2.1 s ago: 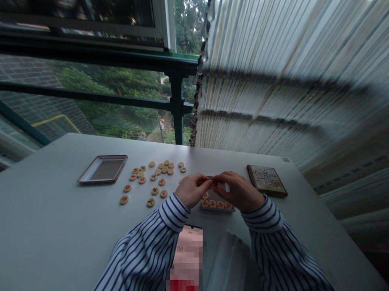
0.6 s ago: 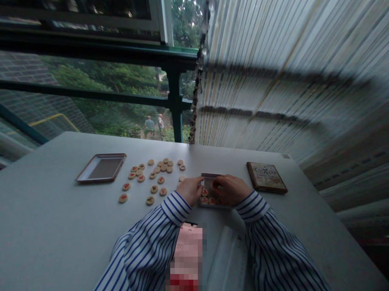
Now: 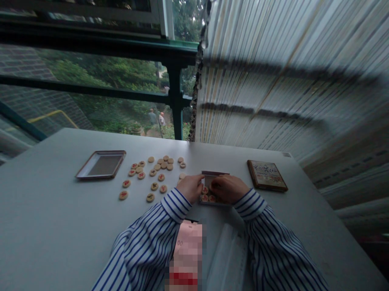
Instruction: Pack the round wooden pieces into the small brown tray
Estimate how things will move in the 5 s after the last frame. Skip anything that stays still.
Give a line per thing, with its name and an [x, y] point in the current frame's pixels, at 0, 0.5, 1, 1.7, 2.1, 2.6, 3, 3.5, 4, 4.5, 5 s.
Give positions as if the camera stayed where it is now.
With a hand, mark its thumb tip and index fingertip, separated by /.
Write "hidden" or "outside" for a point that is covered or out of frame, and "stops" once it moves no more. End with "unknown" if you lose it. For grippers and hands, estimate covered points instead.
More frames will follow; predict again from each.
left hand: [202, 184]/[206, 177] [202, 185]/[206, 178] [203, 185]/[206, 178] [203, 186]/[206, 179] [203, 185]/[206, 179] [203, 185]/[206, 178] [202, 185]/[206, 179] [204, 180]/[205, 178] [190, 169]/[190, 167] [154, 174]/[154, 168] [148, 182]/[151, 175]
right hand: [212, 187]/[214, 189] [212, 189]/[214, 191] [213, 190]/[214, 192] [214, 191]/[212, 193] [214, 192]/[213, 193] [214, 191]/[213, 193] [213, 191]/[214, 193] [219, 172]/[217, 172] [223, 171]/[217, 161] [220, 170]/[219, 162] [195, 178]/[196, 175]

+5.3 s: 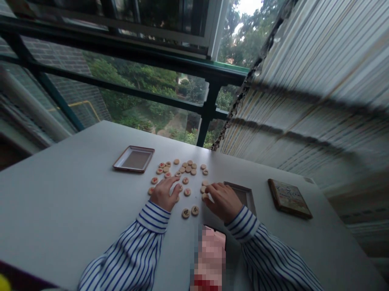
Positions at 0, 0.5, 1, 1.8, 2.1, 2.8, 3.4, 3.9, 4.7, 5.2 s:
round wooden piece with red character: [187, 192] [187, 192] [187, 192] [188, 189] [191, 191] [202, 194] [220, 198] [231, 200] [232, 203] [232, 204]
left hand: [178, 185]/[181, 179] [178, 188]/[181, 181] [179, 188]/[182, 181] [188, 188]/[187, 183] [192, 190]/[190, 186] [204, 194]/[202, 189] [221, 198]/[218, 193] [232, 201]/[230, 196] [231, 207]/[230, 202] [231, 208]/[230, 203]
right hand: [206, 197]/[206, 194] [189, 194]/[189, 191] [188, 192]/[187, 191] [190, 194]/[191, 189] [192, 195]/[193, 190] [217, 196]/[217, 190] [239, 201]/[238, 198] [246, 207]/[243, 203] [237, 211]/[235, 203] [238, 212]/[234, 203]

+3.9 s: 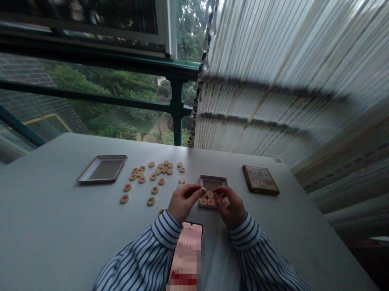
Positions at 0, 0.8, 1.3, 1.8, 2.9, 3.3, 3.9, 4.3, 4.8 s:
right hand: [217, 195]/[214, 192] [209, 201]/[207, 194] [210, 202]/[206, 194] [210, 201]/[205, 194] [211, 202]/[205, 194] [211, 201]/[205, 194] [208, 203]/[205, 193] [207, 203]/[205, 193] [210, 201]/[208, 192]

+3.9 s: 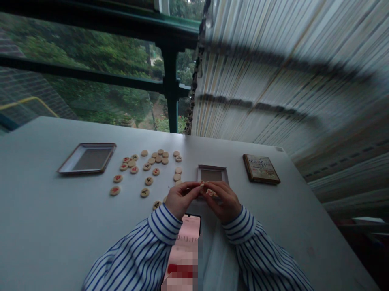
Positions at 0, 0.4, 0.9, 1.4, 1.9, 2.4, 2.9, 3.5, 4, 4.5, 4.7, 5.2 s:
round wooden piece with red character: [203, 187] [204, 187] [208, 187] [215, 181] [217, 181] [216, 183] stops
left hand: [202, 188]/[202, 184] [203, 190]/[202, 186] [196, 186]/[195, 183] [195, 190]/[196, 185] [198, 196]/[200, 187] [197, 197]/[201, 188] [197, 197]/[201, 189] [197, 197]/[201, 189] [197, 197]/[201, 189] [197, 197]/[201, 189] [197, 196]/[200, 188] [180, 183]/[181, 175]
right hand: [207, 195]/[204, 184] [206, 195]/[203, 185] [209, 193]/[207, 183] [218, 185]/[216, 177] [217, 184]/[215, 181] [215, 185]/[214, 183] [215, 185]/[213, 184] [217, 187]/[213, 186] [217, 187]/[214, 187] [217, 187]/[214, 186] [217, 185]/[215, 181] [227, 171]/[223, 168]

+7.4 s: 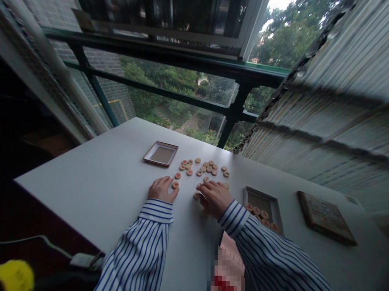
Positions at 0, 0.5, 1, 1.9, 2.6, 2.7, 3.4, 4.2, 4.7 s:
round wooden piece with red character: [175, 185] [175, 184] [180, 182] [198, 187] [227, 195] [230, 196] [249, 200] [259, 205] [261, 208]
left hand: [176, 187]/[174, 180] [176, 185]/[175, 181] [181, 184]/[179, 180] [198, 191]/[196, 182] [224, 199]/[224, 189] [227, 200]/[226, 190] [245, 203]/[245, 193] [253, 210]/[254, 200] [256, 213]/[256, 203]
right hand: [200, 196]/[197, 190] [198, 193]/[194, 189] [201, 194]/[197, 189] [222, 196]/[217, 188] [242, 202]/[236, 192] [244, 203]/[238, 193] [261, 205]/[255, 197] [271, 208]/[265, 202] [261, 210]/[256, 205]

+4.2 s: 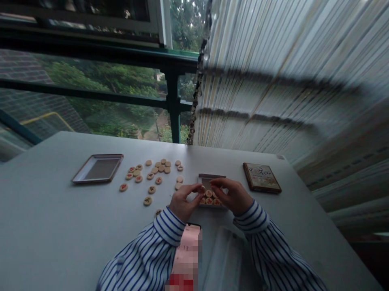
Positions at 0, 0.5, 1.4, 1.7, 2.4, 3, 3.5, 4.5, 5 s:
round wooden piece with red character: [202, 189] [203, 192] [201, 193] [201, 192] [200, 191] [201, 193] [201, 193] [217, 188] [223, 192]
left hand: [201, 195]/[201, 185] [203, 197]/[203, 188] [201, 194]/[201, 192] [199, 193]/[199, 190] [200, 194]/[200, 189] [199, 193]/[199, 190] [199, 193]/[198, 190] [199, 199]/[201, 192] [200, 202]/[202, 193]
right hand: [214, 188]/[209, 185] [205, 193]/[202, 190] [205, 195]/[201, 191] [206, 194]/[202, 188] [204, 194]/[200, 190] [204, 194]/[201, 191] [203, 198]/[200, 192] [218, 192]/[215, 189] [224, 193]/[223, 191]

